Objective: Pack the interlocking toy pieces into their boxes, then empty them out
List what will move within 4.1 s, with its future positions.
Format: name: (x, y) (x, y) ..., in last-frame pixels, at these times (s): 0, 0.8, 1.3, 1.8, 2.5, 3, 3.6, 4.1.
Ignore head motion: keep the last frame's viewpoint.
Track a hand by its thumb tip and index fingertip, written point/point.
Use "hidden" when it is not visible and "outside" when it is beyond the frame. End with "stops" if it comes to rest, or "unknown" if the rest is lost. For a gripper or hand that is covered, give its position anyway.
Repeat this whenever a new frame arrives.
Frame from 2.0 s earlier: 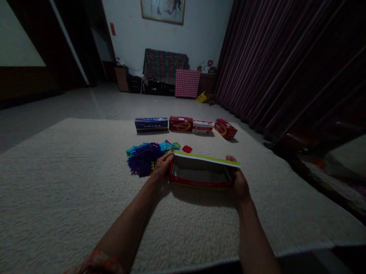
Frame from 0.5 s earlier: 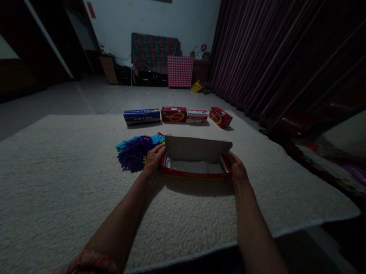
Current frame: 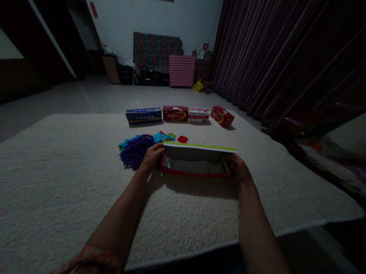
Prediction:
red and lime-green cardboard box: (198, 161) (196, 164) (194, 164) (194, 164) (193, 162) (199, 160) (243, 136) (244, 132)
left hand: (169, 148)/(168, 145) (170, 155)/(173, 148) (173, 162)/(175, 152) (172, 165)/(175, 153) (174, 160)/(175, 154) (171, 149)/(173, 147) (173, 151)/(174, 150) (173, 152)/(175, 151)

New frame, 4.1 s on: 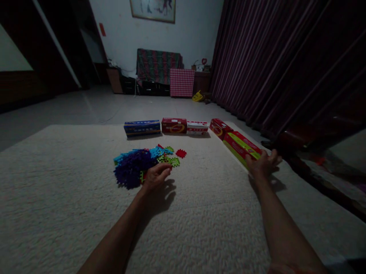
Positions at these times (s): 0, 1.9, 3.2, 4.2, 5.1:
red and lime-green cardboard box: (243, 149) (233, 143) stops
pile of colorful interlocking toy pieces: (142, 165) (135, 168) (109, 172) (92, 168) (65, 180)
left hand: (169, 169)/(171, 168) (124, 154)/(126, 154) (125, 164)/(126, 163) (130, 178)/(131, 177) (120, 155)/(122, 152)
right hand: (247, 155)/(255, 151) (142, 166)/(149, 147) (130, 145)/(131, 142) (148, 159)/(146, 157) (149, 160)/(145, 159)

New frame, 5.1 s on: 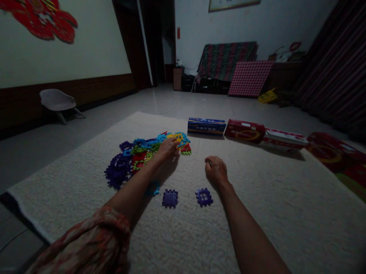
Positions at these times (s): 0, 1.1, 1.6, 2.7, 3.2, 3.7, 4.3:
pile of colorful interlocking toy pieces: (144, 158) (135, 154) (133, 155) (133, 155) (134, 156) (132, 152) (135, 153)
left hand: (182, 149)/(184, 147) (165, 143)/(165, 141) (182, 152)/(186, 148) (201, 207)/(207, 194) (163, 167)/(167, 162) (157, 171)/(157, 169) (145, 146)/(147, 145)
right hand: (209, 163)/(204, 161) (209, 163)/(206, 161) (209, 163)/(205, 161) (218, 183)/(212, 180) (213, 179)/(208, 175) (205, 181)/(201, 177) (202, 171)/(199, 169)

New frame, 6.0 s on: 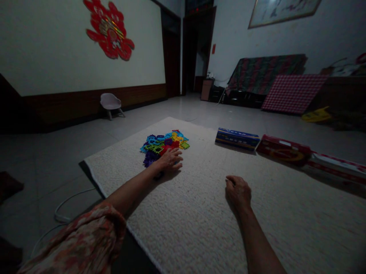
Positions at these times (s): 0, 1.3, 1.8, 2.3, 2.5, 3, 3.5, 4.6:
pile of colorful interlocking toy pieces: (164, 148) (163, 155) (168, 159) (170, 159) (171, 160) (186, 172) (212, 181) (212, 180)
left hand: (180, 165)/(182, 161) (156, 133)/(157, 134) (165, 134)/(167, 134) (172, 136)/(172, 136) (178, 137)/(178, 137) (197, 146)/(197, 146) (227, 156)/(227, 155) (187, 134)/(186, 133)
right hand: (229, 181)/(226, 178) (229, 172)/(226, 171) (228, 166)/(226, 163) (181, 152)/(185, 145) (184, 155)/(185, 148) (205, 163)/(201, 161) (236, 172)/(233, 169) (246, 166)/(242, 165)

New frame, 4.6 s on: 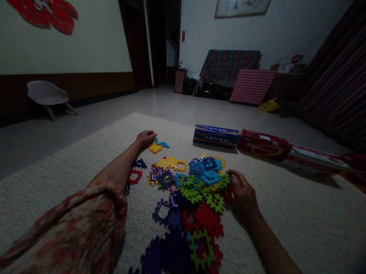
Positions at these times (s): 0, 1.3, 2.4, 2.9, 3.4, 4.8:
pile of colorful interlocking toy pieces: (192, 202) (187, 201) (193, 201) (192, 208) (196, 210) (207, 185)
left hand: (157, 135)/(156, 134) (133, 166)/(136, 168) (167, 177)/(171, 175) unknown
right hand: (232, 176)/(226, 172) (232, 179)/(226, 173) (230, 191)/(226, 180) (198, 222)/(208, 194) outside/(185, 228) (250, 182)/(251, 175)

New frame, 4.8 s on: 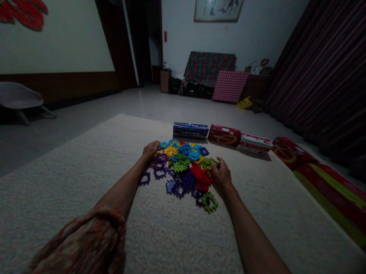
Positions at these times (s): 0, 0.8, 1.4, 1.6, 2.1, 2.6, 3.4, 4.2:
pile of colorful interlocking toy pieces: (183, 167) (186, 172) (187, 173) (187, 173) (185, 172) (184, 172) (184, 171) (187, 174)
left hand: (160, 143)/(161, 145) (174, 142)/(175, 143) (180, 141)/(181, 142) (181, 139)/(181, 142) (179, 141)/(179, 142) (174, 146)/(174, 147) (173, 146)/(174, 145) (178, 151)/(179, 148)
right hand: (212, 161)/(215, 157) (212, 157)/(210, 155) (214, 156)/(210, 156) (214, 156)/(210, 156) (212, 157)/(208, 156) (212, 157)/(208, 157) (206, 159)/(203, 157) (204, 147)/(202, 147)

